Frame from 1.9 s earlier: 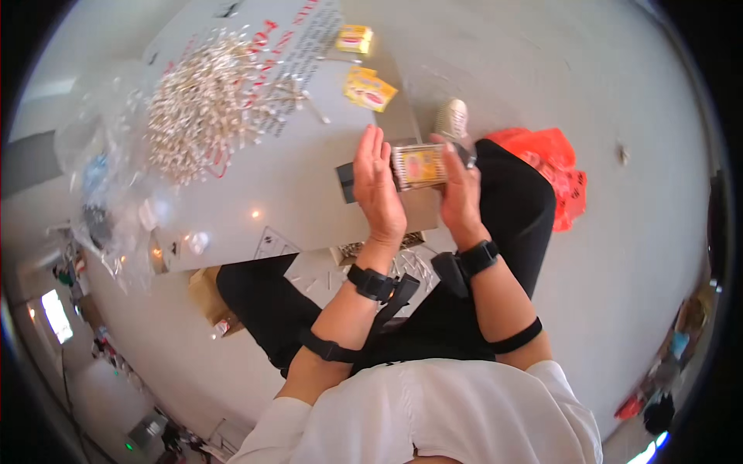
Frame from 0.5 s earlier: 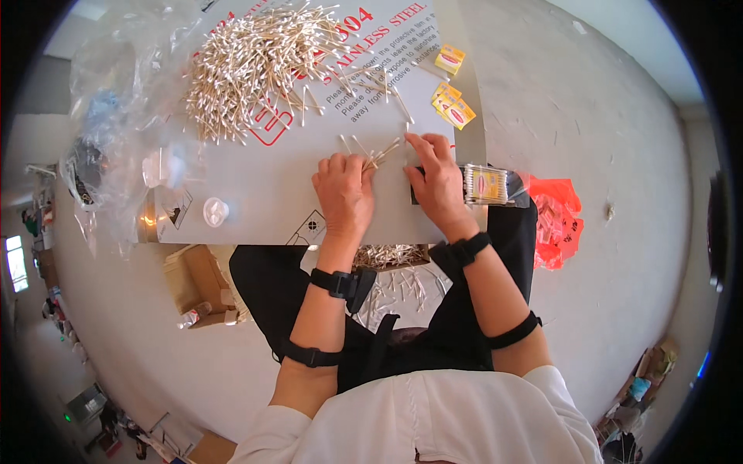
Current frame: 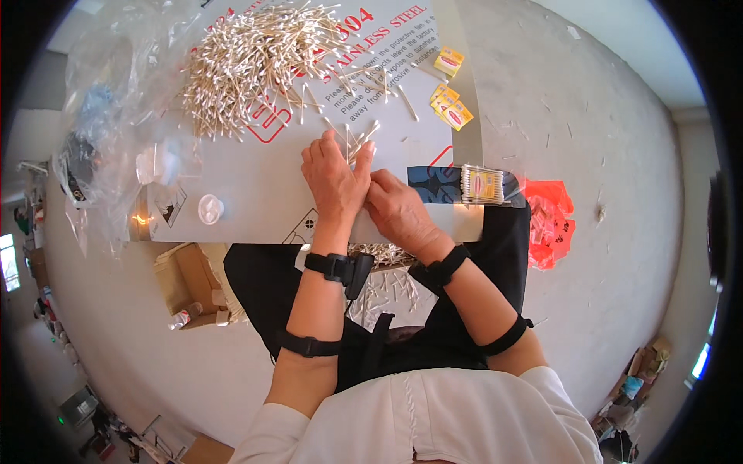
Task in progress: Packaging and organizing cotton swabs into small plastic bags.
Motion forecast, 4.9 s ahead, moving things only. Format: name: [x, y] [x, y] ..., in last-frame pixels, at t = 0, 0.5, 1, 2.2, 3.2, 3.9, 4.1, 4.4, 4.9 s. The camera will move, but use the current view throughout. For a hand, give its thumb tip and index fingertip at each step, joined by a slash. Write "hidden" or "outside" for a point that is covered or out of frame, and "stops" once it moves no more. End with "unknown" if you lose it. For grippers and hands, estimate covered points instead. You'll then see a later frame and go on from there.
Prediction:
bunch of wooden cotton swabs: [359, 146] [370, 152] [374, 166] [383, 173] [382, 180] [386, 175] [386, 172] [380, 173] [380, 176]
left hand: [357, 150]/[338, 133] [362, 168]/[358, 152] [365, 184]/[365, 166] [392, 198]/[372, 154] [399, 199]/[374, 146] [406, 198]/[383, 150] [394, 181]/[369, 140] [345, 159]/[330, 131] [351, 184]/[346, 166]
right hand: [369, 204]/[368, 194] [405, 173]/[403, 152] [393, 156]/[368, 141] [393, 151]/[395, 150] [386, 163]/[391, 161] [424, 164]/[416, 147] [421, 167]/[416, 145] [416, 157]/[408, 137] [409, 182]/[412, 177]

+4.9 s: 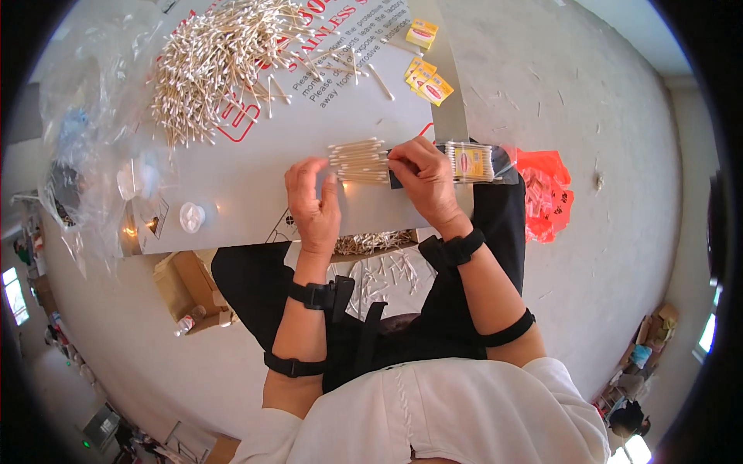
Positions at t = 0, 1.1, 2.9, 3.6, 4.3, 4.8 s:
bunch of wooden cotton swabs: [358, 162] [358, 162] [371, 163] [363, 165] [374, 165] [374, 174]
left hand: [330, 174]/[322, 156] [304, 159]/[302, 133] [366, 155]/[353, 123] [349, 165]/[337, 139] [391, 195]/[367, 145] [390, 205]/[366, 153]
right hand: [392, 166]/[394, 160] [385, 244]/[391, 239] [401, 135]/[405, 131] [341, 116]/[330, 107] [415, 134]/[407, 127] [405, 160]/[400, 136]

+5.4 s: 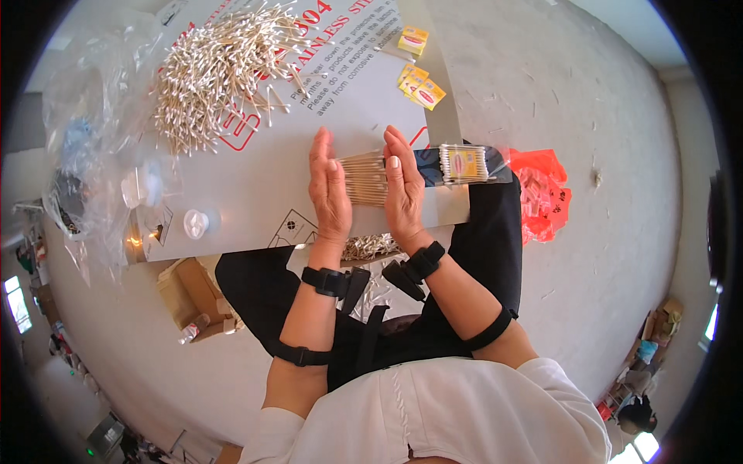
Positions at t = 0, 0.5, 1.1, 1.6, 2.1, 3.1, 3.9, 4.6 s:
left hand: [330, 160]/[320, 130] [349, 155]/[351, 140] [337, 158]/[329, 131] [378, 195]/[350, 148] [364, 172]/[334, 132] [396, 202]/[370, 148] [301, 194]/[296, 171] [335, 213]/[329, 187]
right hand: [393, 157]/[386, 135] [415, 140]/[403, 120] [394, 148]/[390, 125] [402, 144]/[391, 124] [397, 136]/[387, 116] [421, 155]/[407, 137] [430, 195]/[428, 186] [413, 216]/[409, 199]

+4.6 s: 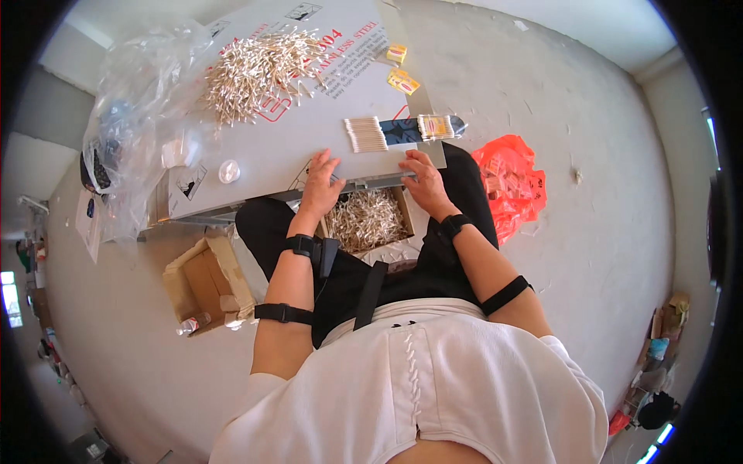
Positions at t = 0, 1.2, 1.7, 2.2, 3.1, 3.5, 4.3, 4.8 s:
bunch of wooden cotton swabs: [366, 135] hidden [368, 138] [367, 139] [368, 139] [368, 141] [370, 144] [375, 150]
right hand: [404, 178]/[400, 164] [392, 159]/[390, 154] [389, 158]/[388, 154] [388, 147]/[387, 142] [386, 142]/[384, 138] [384, 138]/[383, 132] [374, 129]/[374, 124] [394, 139]/[390, 130]

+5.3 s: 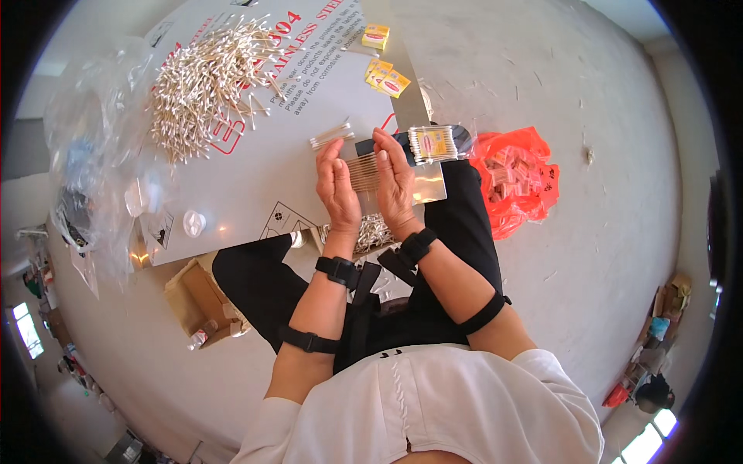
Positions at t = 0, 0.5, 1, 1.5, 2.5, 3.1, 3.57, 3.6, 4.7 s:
bunch of wooden cotton swabs: [362, 173] [380, 154] [386, 154] [388, 154] [405, 147] [428, 145] hidden hidden hidden
small bunch of wooden cotton swabs: [331, 135] [331, 135] [331, 135] [331, 135] [331, 135] [331, 135] [331, 135] [331, 135] [330, 159]
left hand: [338, 159]/[340, 139] [357, 140]/[360, 124] [396, 187]/[371, 141] [394, 188]/[373, 142] [392, 136]/[375, 109] [399, 134]/[389, 106] [325, 150]/[318, 128] [318, 154]/[311, 132] [254, 114]/[242, 118]
right hand: [380, 151]/[373, 136] [397, 135]/[392, 120] [405, 169]/[391, 138] [422, 167]/[434, 117] [461, 126]/[450, 119] [450, 127]/[436, 124] [479, 140]/[481, 132] [482, 141]/[485, 133] [343, 163]/[341, 154]

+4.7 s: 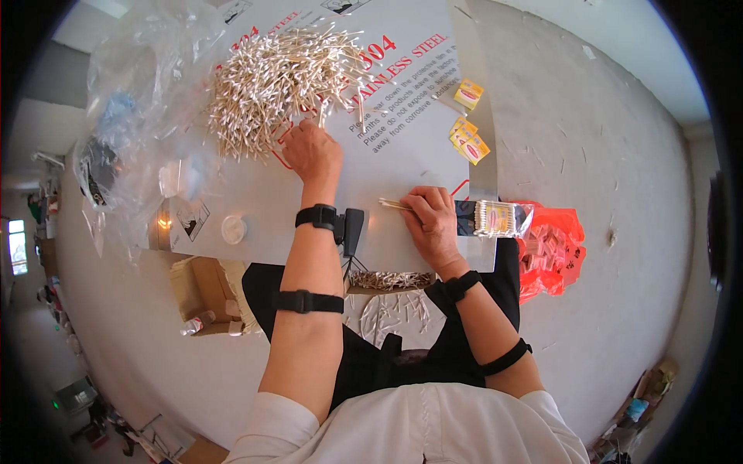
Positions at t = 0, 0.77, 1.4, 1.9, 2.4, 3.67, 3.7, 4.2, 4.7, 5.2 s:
left hand: [323, 131]/[309, 131] [358, 124]/[360, 113] [382, 175]/[380, 174] [368, 195]/[363, 193] [383, 184]/[383, 177] [363, 217]/[357, 217] [362, 216]/[356, 216] [363, 165]/[361, 163] [385, 181]/[386, 180] [418, 219]/[395, 178]
right hand: [406, 212]/[407, 203] [408, 228]/[406, 221] [405, 225]/[406, 219] [404, 225]/[406, 219] [406, 225]/[406, 220] [414, 214]/[414, 197] [413, 213]/[414, 196] [414, 233]/[418, 218] [409, 205]/[410, 201] [441, 204]/[444, 199]

